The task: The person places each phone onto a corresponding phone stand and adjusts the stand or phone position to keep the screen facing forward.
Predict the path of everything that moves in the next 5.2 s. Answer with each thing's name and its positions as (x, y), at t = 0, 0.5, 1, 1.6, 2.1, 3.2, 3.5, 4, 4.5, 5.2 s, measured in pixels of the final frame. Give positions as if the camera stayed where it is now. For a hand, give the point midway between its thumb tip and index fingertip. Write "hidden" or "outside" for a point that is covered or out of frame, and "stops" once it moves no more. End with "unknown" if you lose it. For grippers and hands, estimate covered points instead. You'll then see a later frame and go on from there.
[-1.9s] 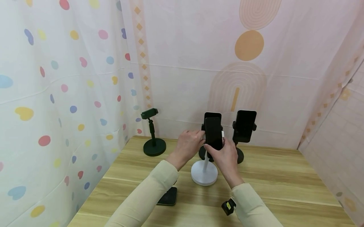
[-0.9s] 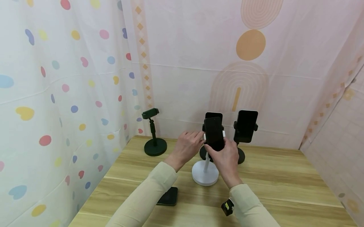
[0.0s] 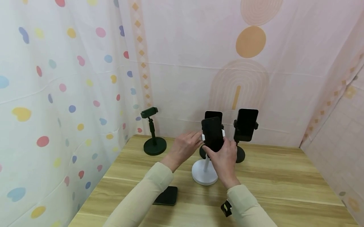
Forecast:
right hand: (204, 142) (207, 140) (209, 133) (209, 133) (210, 132) (209, 134) (209, 135) (210, 135) (212, 137) (213, 141)

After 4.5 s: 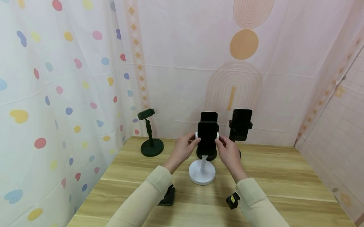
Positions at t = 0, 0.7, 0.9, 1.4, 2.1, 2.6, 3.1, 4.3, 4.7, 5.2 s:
left hand: (191, 137) (188, 141) (187, 143) (184, 148) (177, 157) (168, 164) (157, 167) (141, 149) (140, 141) (141, 135)
right hand: (208, 137) (209, 141) (210, 142) (215, 151) (224, 166) (229, 178) (226, 182) (223, 184) stops

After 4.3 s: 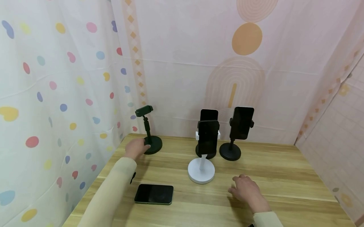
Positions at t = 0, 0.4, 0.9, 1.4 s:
left hand: (139, 147) (138, 139) (138, 133) unknown

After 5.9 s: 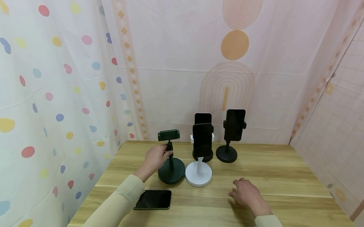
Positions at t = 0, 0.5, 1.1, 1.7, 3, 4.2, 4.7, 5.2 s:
left hand: (163, 152) (159, 151) (158, 150) (159, 150) (152, 140) (156, 133) (156, 134) unknown
right hand: (222, 187) (222, 187) (220, 188) (220, 189) (217, 189) (215, 190) (208, 191) unknown

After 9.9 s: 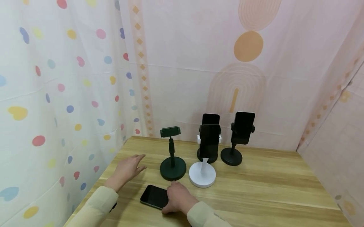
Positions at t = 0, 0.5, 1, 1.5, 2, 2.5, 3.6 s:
black smartphone with light green edge: (157, 197) (161, 186) (166, 171) (166, 162) (169, 151) (170, 141) hidden
left hand: (138, 161) (136, 159) (138, 156) (142, 151) (149, 143) (153, 135) unknown
right hand: (158, 203) (161, 192) (163, 178) (161, 169) (161, 159) (161, 149) unknown

